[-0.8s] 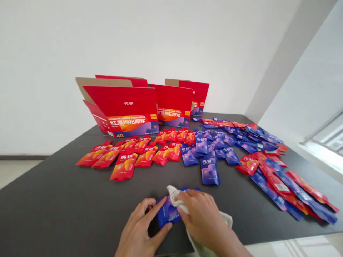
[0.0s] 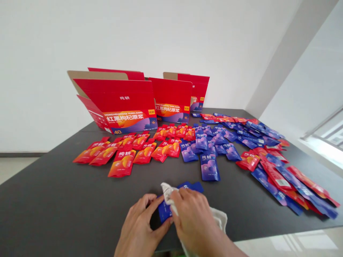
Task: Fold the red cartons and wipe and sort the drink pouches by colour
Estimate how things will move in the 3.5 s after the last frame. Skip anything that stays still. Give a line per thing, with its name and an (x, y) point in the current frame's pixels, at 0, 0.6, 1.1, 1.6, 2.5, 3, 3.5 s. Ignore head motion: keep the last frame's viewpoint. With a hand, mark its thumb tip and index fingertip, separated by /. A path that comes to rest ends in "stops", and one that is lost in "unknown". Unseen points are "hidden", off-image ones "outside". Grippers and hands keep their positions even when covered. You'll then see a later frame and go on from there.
white wiping cloth: (171, 197) (177, 194) (182, 187) (168, 203) (169, 201) (191, 187) (263, 193)
blue drink pouch: (177, 201) (173, 204) (173, 202) (182, 194) (180, 190) (177, 197) (175, 186)
left hand: (165, 215)/(168, 197) (167, 214)/(168, 195) (168, 214)/(168, 194) (166, 214)/(169, 197) (166, 214)/(169, 198) (168, 213)/(168, 192) (169, 193)/(162, 191)
right hand: (179, 208)/(173, 201) (179, 206)/(175, 200) (184, 196)/(179, 191) (178, 210)/(172, 202) (176, 212)/(170, 206) (195, 194)/(190, 189) (269, 178)/(265, 168)

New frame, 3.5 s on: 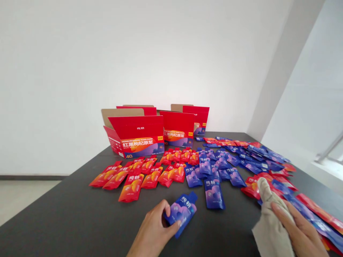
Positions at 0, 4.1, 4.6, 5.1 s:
white wiping cloth: (271, 225) (249, 231) (206, 236) (207, 243)
blue drink pouch: (181, 213) (202, 199) stops
blue drink pouch: hidden (211, 221) (211, 215) (210, 208)
left hand: (176, 221)/(169, 218) (206, 206)/(215, 204) unknown
right hand: (273, 206)/(270, 195) (255, 233)/(254, 218) (208, 239)/(205, 228) (208, 254)/(204, 232)

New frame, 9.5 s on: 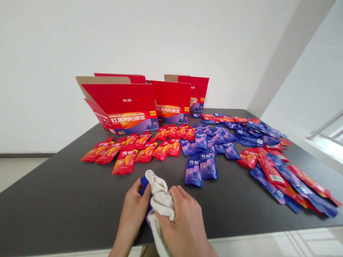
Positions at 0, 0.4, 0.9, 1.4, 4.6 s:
white wiping cloth: (161, 203) (146, 213) (161, 208) (174, 203) (176, 194)
blue drink pouch: (147, 198) (136, 208) (150, 221) (156, 224) (164, 209)
left hand: (154, 181)/(153, 186) (141, 213)/(142, 222) (148, 209)/(149, 216) (144, 207)/(146, 221) (156, 208)/(156, 211)
right hand: (169, 209)/(169, 205) (156, 224)/(156, 209) (168, 220)/(165, 205) (176, 214)/(174, 203) (177, 211)/(176, 198)

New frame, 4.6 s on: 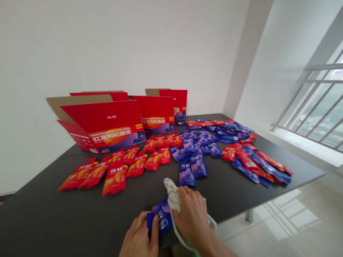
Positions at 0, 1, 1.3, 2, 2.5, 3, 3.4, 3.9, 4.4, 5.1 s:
white wiping cloth: (174, 198) (172, 199) (167, 205) (162, 204) (172, 195) (194, 195) (224, 186) (243, 188) (231, 187) (240, 187)
blue drink pouch: (163, 216) (160, 213) (157, 214) (153, 213) (162, 210) (153, 205) (163, 185) (175, 171) stops
left hand: (156, 218)/(156, 221) (156, 217)/(157, 220) (157, 216)/(159, 218) (157, 216)/(159, 218) (157, 217)/(159, 216) (144, 209)/(146, 209) (164, 163)/(164, 165) (172, 163)/(171, 158) (178, 181)/(179, 166) (179, 186)/(180, 168)
right hand: (177, 214)/(174, 203) (177, 214)/(173, 205) (175, 217)/(171, 206) (172, 213)/(168, 205) (179, 208)/(175, 199) (198, 198)/(200, 202) (220, 186)/(219, 184) (236, 180)/(234, 177) (224, 179)/(226, 178) (245, 162)/(247, 157)

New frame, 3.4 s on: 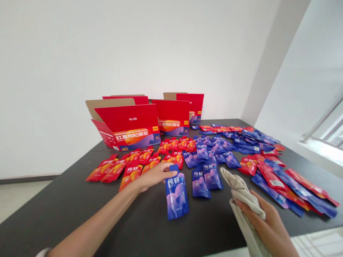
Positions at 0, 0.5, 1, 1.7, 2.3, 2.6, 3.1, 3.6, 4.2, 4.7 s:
white wiping cloth: (245, 207) (269, 213) (252, 207) (265, 211) (265, 211) (265, 211) (246, 198) (209, 201) (198, 219) (201, 224)
blue drink pouch: (176, 194) (187, 178) stops
red drink pouch: (271, 178) (271, 178) (271, 178) (271, 171) (288, 176) (220, 205) (196, 216) (197, 211) (186, 195) (167, 211)
left hand: (177, 167)/(176, 169) (184, 167)/(184, 162) (190, 187)/(192, 172) (191, 193)/(192, 173) (196, 191)/(195, 174) (220, 195)/(225, 185) (187, 196)/(202, 192) (196, 201)/(206, 195) (189, 197)/(201, 193) (163, 208)/(161, 210)
right hand: (238, 202)/(235, 199) (257, 198)/(254, 194) (241, 193)/(244, 192) (268, 176)/(271, 171) (299, 172)/(293, 174) (234, 202)/(223, 209) (246, 199)/(251, 181) (205, 199)/(202, 197) (197, 219)/(194, 223) (203, 213)/(202, 226)

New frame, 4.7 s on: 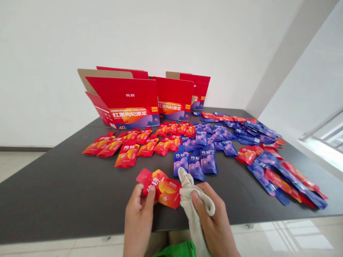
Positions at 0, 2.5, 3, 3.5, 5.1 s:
white wiping cloth: (193, 203) (202, 228) (242, 199) (246, 198) (243, 195)
red drink pouch: (161, 188) (171, 203) (136, 157) (123, 142) (137, 136)
left hand: (157, 185)/(155, 188) (165, 175)/(164, 185) (132, 141)/(128, 149) (123, 130)/(122, 134) (138, 136)/(135, 131)
right hand: (196, 193)/(194, 205) (210, 229)/(205, 225) (238, 179)/(242, 183) (239, 180)/(245, 179) (237, 174)/(241, 175)

